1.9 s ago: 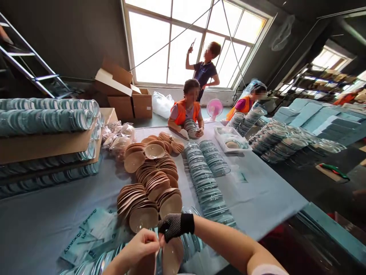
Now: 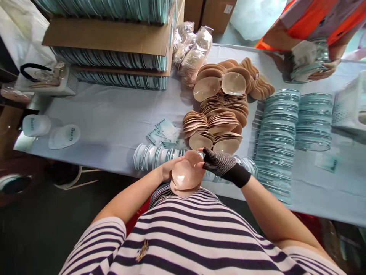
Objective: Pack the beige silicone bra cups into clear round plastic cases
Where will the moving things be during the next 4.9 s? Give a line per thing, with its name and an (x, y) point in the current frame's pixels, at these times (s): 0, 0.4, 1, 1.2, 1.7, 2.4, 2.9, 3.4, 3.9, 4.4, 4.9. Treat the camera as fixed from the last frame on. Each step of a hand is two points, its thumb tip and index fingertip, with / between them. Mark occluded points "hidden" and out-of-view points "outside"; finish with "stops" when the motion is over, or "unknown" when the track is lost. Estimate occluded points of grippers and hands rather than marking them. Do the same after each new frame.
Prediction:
beige silicone bra cup pair: (187, 174) (174, 158) (164, 141) (163, 139) (183, 139) (271, 183) (241, 185) (243, 181) (242, 173) (245, 175) hidden
printed teal and white sachet: hidden hidden hidden (168, 122) (181, 141) (266, 181) hidden hidden hidden hidden hidden
clear round plastic case: hidden hidden hidden hidden hidden (252, 180) (246, 167) (244, 170) (248, 173) stops
left hand: (186, 157)/(195, 163) (167, 141)/(176, 145) (159, 133)/(163, 135) (159, 132)/(162, 133) (180, 133)/(185, 134) (254, 178)/(256, 174) (240, 176)/(246, 175) (241, 175)/(254, 166) (242, 179)/(256, 161) (242, 180)/(253, 163) (242, 180)/(253, 169)
right hand: (200, 159)/(199, 147) (180, 143)/(175, 139) (169, 127)/(170, 123) (170, 124)/(171, 123) (186, 140)/(189, 137) (273, 195)/(272, 188) (242, 197)/(249, 187) (242, 189)/(250, 181) (243, 180)/(245, 179) (245, 182)/(240, 180) (248, 181)/(244, 177)

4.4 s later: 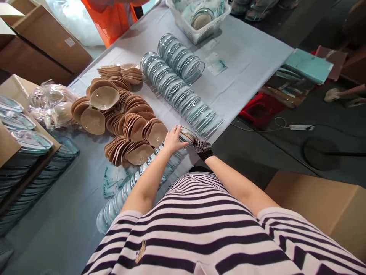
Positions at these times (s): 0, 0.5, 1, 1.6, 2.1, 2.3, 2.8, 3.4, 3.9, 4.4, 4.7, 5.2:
beige silicone bra cup pair: (149, 144) (149, 144) (149, 144) (149, 144) (149, 144) (124, 153) (132, 191) (145, 205) (148, 201) (149, 203) (144, 206) (141, 204)
left hand: (187, 143)/(180, 125) (187, 143)/(184, 129) (189, 141)/(188, 139) (108, 166)/(103, 165) (109, 167)/(106, 161) (121, 162)/(118, 151) (130, 180)/(137, 183) (138, 192)/(144, 197) (142, 191)/(147, 194) (146, 196)/(150, 200) (143, 195)/(147, 197) (139, 190)/(142, 193)
right hand: (193, 141)/(193, 141) (190, 140)/(187, 139) (188, 135)/(188, 129) (140, 157)/(139, 153) (155, 142)/(155, 141) (138, 146)/(139, 147) (142, 170)/(144, 173) (148, 186)/(150, 187) (149, 187)/(152, 188) (151, 190)/(154, 191) (145, 190)/(150, 190) (141, 183)/(146, 185)

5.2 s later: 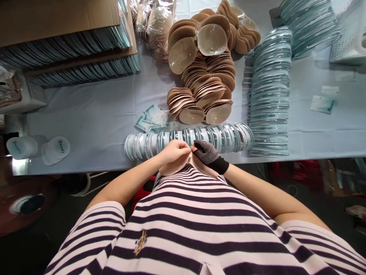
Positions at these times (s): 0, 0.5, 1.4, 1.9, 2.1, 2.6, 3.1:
beige silicone bra cup pair: (190, 163) (190, 161) (177, 165) (181, 152) (179, 145) (174, 141) (152, 130)
left hand: (189, 150)/(188, 154) (191, 157)/(190, 163) (185, 158)/(192, 147) (181, 141)/(180, 136) (190, 123)/(191, 128) (164, 125)/(174, 130) (149, 129)/(150, 127)
right hand: (192, 146)/(192, 150) (196, 140)/(196, 146) (198, 144)/(199, 145) (164, 152)/(154, 142) (167, 142)/(158, 122) (171, 124)/(168, 126) (156, 113)/(157, 105)

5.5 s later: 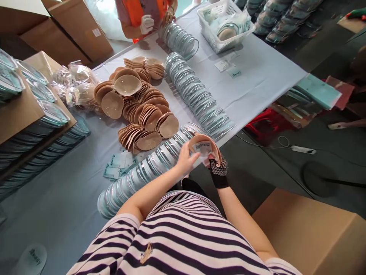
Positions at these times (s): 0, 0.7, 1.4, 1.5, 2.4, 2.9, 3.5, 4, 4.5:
beige silicone bra cup pair: (204, 147) (197, 155) (191, 146) (191, 146) (191, 143) hidden hidden hidden hidden
clear round plastic case: (183, 140) (185, 140) (190, 144) (190, 143) (191, 142) (190, 142) (189, 144) hidden hidden
right hand: (210, 154)/(209, 151) (202, 161)/(203, 152) (194, 150)/(197, 146) (196, 148)/(197, 145) (193, 150)/(191, 149) (192, 149)/(190, 151) (189, 156)/(188, 153) (196, 139)/(203, 130) (157, 143)/(156, 133)

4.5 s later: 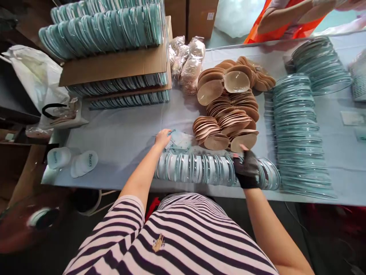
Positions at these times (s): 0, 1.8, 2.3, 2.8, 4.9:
beige silicone bra cup pair: (230, 142) (220, 172) (216, 184) (214, 180) (193, 171)
left hand: (170, 136)/(171, 131) (227, 167)/(217, 168) (217, 174)/(213, 177) (213, 174)/(217, 181) (193, 163)/(198, 163)
right hand: (234, 154)/(238, 144) (225, 163)/(227, 167) (219, 170)/(217, 172) unknown

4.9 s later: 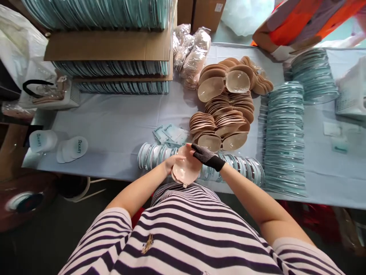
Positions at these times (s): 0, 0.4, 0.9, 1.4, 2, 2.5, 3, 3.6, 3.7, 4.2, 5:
beige silicone bra cup pair: (186, 166) (164, 149) (157, 141) (150, 148) (155, 146) (190, 150) (219, 178) (222, 186) (219, 187) (226, 175) (226, 180)
printed teal and white sachet: hidden hidden hidden (167, 135) (174, 127) (188, 153) (214, 180) hidden hidden hidden hidden
left hand: (187, 158)/(192, 158) (161, 144)/(164, 142) (140, 133)/(153, 131) (131, 142)/(143, 137) (136, 139)/(150, 135) (185, 145)/(188, 144) (220, 178)/(219, 173) (221, 175)/(222, 171) (219, 175)/(223, 171) (220, 174)/(234, 163) (224, 172)/(236, 158)
right hand: (189, 152)/(184, 145) (173, 132)/(176, 126) (172, 131)/(175, 125) (175, 137)/(174, 132) (177, 127)/(179, 130) (194, 155)/(202, 146) (224, 189)/(222, 181) (221, 194)/(230, 188) (217, 195)/(228, 189) (223, 183)/(230, 178) (225, 187)/(229, 183)

